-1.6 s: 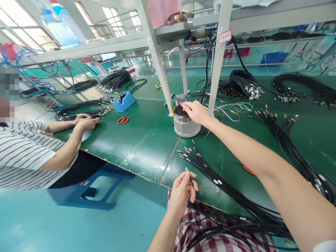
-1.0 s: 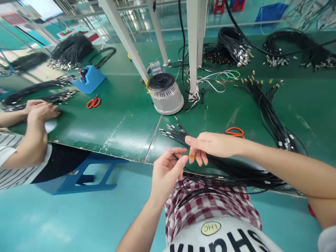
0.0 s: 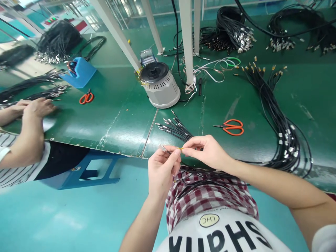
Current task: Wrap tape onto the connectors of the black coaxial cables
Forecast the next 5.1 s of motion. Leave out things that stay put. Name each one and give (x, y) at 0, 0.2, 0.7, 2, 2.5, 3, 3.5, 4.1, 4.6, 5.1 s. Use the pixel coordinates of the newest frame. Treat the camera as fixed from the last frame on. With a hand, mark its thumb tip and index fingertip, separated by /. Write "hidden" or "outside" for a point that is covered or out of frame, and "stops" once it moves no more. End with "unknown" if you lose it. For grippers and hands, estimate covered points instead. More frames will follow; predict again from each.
black coaxial cable: (169, 153) (171, 157) (180, 160) (179, 160) (179, 160) (179, 160) (179, 161) (177, 162) (177, 160) (176, 159)
small piece of amber tape: (181, 149) (185, 149) (178, 154) (177, 154) (177, 154) (177, 154) (177, 154) (175, 155) (175, 153) (174, 152)
left hand: (179, 150)/(177, 151) (173, 152)/(169, 143) (183, 159)/(176, 139) (183, 160)/(178, 140) (183, 161)/(177, 140) (183, 161)/(178, 140) (183, 162)/(178, 141) (175, 157)/(175, 148) (177, 159)/(175, 164) (178, 158)/(175, 159)
right hand: (182, 152)/(181, 153) (185, 150)/(184, 150) (180, 155)/(184, 157) (179, 154)/(183, 157) (178, 154)/(182, 157) (178, 154)/(182, 157) (178, 155)/(182, 157) (179, 154)/(180, 158) (176, 153)/(176, 153) (175, 151)/(176, 153)

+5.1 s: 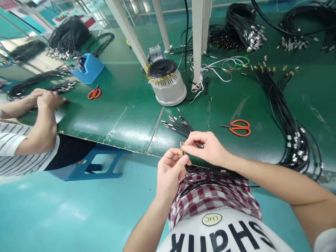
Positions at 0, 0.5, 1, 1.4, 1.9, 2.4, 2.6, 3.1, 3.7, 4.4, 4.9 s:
orange-handled scissors: (237, 127) (237, 127) (237, 127) (237, 127) (235, 129) (240, 130) (232, 132) (235, 126) stops
black coaxial cable: (184, 155) (171, 166) hidden hidden hidden hidden hidden hidden hidden hidden hidden
black coaxial cable: hidden hidden (184, 133) (182, 144) (184, 142) (195, 143) (191, 142) (171, 143) (168, 145) (167, 144) (170, 145)
small piece of amber tape: (183, 149) (166, 156) hidden hidden hidden hidden hidden hidden hidden hidden hidden
small piece of amber tape: hidden hidden hidden hidden hidden hidden hidden hidden hidden (174, 64) (173, 30)
left hand: (186, 155)/(183, 156) (170, 159)/(170, 164) (173, 150)/(173, 148) (172, 136)/(172, 136) (187, 142)/(190, 139) (196, 143)/(200, 141) (191, 141)/(200, 139) (172, 140)/(176, 139) (165, 141)/(171, 141) (166, 141)/(171, 141) (169, 141)/(170, 141)
right hand: (184, 148)/(185, 150) (180, 139)/(183, 139) (183, 133)/(188, 133) (188, 152)/(194, 153) (238, 131)/(233, 126) (242, 135)/(236, 130) (233, 137)/(229, 135) (225, 112)/(223, 110) (173, 59)/(176, 63) (171, 56)/(174, 59) (177, 33)/(175, 42)

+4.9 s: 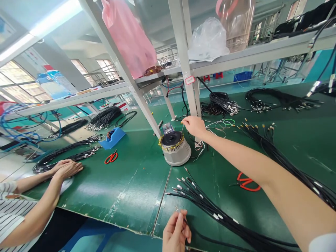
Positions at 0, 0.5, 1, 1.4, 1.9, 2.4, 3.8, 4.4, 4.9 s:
black coaxial cable: (185, 221) (190, 218) hidden hidden hidden (190, 212) (193, 241) (199, 243) (206, 247)
small piece of amber tape: (181, 122) hidden hidden hidden hidden (197, 149) (203, 231) (207, 229) (205, 238)
left hand: (184, 215)/(185, 213) (189, 214)/(185, 211) (154, 156)/(154, 157) (122, 130)/(126, 128) (137, 150)/(142, 148) (194, 207)/(195, 209) (204, 232)/(202, 233) (204, 237)/(197, 227) (208, 248)/(200, 216)
right hand: (183, 124)/(182, 127) (198, 140)/(197, 139) (188, 136)/(186, 131) (189, 137)/(186, 128) (190, 137)/(186, 127) (200, 150)/(195, 149) (210, 220)/(203, 220) (210, 232)/(208, 234) (207, 237)/(207, 239)

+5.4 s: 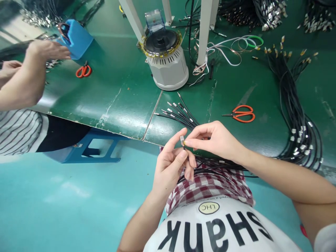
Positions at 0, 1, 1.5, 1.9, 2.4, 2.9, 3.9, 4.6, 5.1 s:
black coaxial cable: (185, 150) (186, 150) (186, 151) (185, 152) (187, 151) (187, 154) (185, 154) (178, 152) (172, 166)
small piece of amber tape: (184, 144) (184, 144) (183, 145) (183, 145) (184, 146) (183, 144) (180, 144) (174, 141) hidden
left hand: (187, 151)/(184, 130) (187, 152)/(186, 132) (179, 146)/(185, 134) (180, 143)/(185, 148) (187, 151)/(185, 150) (186, 149)/(184, 154) (186, 149)/(181, 148) (176, 144)/(180, 149) (170, 160)/(163, 172)
right hand: (185, 143)/(186, 146) (186, 145)/(188, 147) (185, 146)/(188, 149) (186, 148)/(189, 148) (188, 147)/(188, 148) (185, 145)/(182, 144) (183, 149)/(183, 146) (177, 140)/(175, 143) (186, 125)/(189, 124)

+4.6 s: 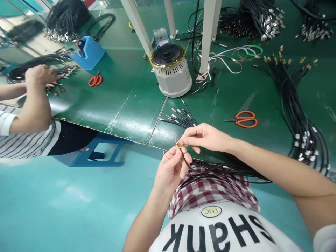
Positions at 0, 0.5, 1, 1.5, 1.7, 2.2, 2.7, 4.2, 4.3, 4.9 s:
orange-handled scissors: (243, 120) (243, 120) (243, 120) (243, 120) (243, 120) (247, 122) (260, 155) (263, 167) (263, 167) (262, 170)
black coaxial cable: (184, 156) (177, 170) hidden hidden hidden hidden hidden hidden hidden hidden
black coaxial cable: hidden (190, 130) (175, 135) (193, 152) (195, 154) (221, 155) (225, 158) (228, 170) stops
left hand: (182, 149)/(185, 153) (174, 164)/(168, 176) (163, 132)/(165, 126) (200, 159)/(206, 164) (198, 152)/(207, 157) (223, 156)/(226, 154) (224, 160)/(232, 158) (224, 171)/(234, 168) stops
right hand: (182, 145)/(180, 148) (190, 130)/(193, 129) (190, 140)/(191, 141) (189, 137)/(188, 140) (192, 144)/(189, 143) (257, 125)/(248, 119) (256, 169)/(259, 156) (258, 180)/(275, 169) (257, 180)/(275, 168) (257, 183)/(277, 170)

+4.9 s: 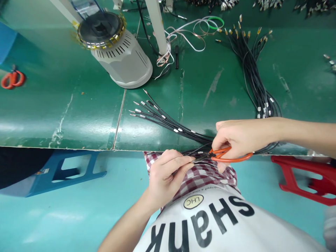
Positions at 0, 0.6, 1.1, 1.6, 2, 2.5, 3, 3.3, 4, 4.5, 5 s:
orange-handled scissors: (221, 155) (221, 155) (220, 154) (219, 157) (221, 125) (212, 107) stops
black coaxial cable: (191, 163) (192, 164) (192, 163) (191, 165) (187, 160) (182, 153) (177, 151) (172, 153) (155, 155) (136, 152) (138, 149)
left hand: (189, 165)/(197, 161) (191, 166)/(198, 162) (190, 165)/(197, 162) (190, 167)/(197, 165) (185, 163)/(191, 159) (182, 159)/(185, 150) (177, 154)/(174, 154) (171, 152)/(174, 148) (158, 144)/(158, 159) (143, 148)/(146, 155) (134, 145)/(145, 149)
right hand: (219, 168)/(237, 150) (221, 170)/(235, 156) (219, 169)/(235, 154) (215, 168)/(235, 152) (212, 134)/(222, 132) (217, 111)/(220, 110) (186, 151)/(186, 148) (181, 149)/(186, 150) (161, 144)/(167, 147) (130, 133)/(138, 131) outside

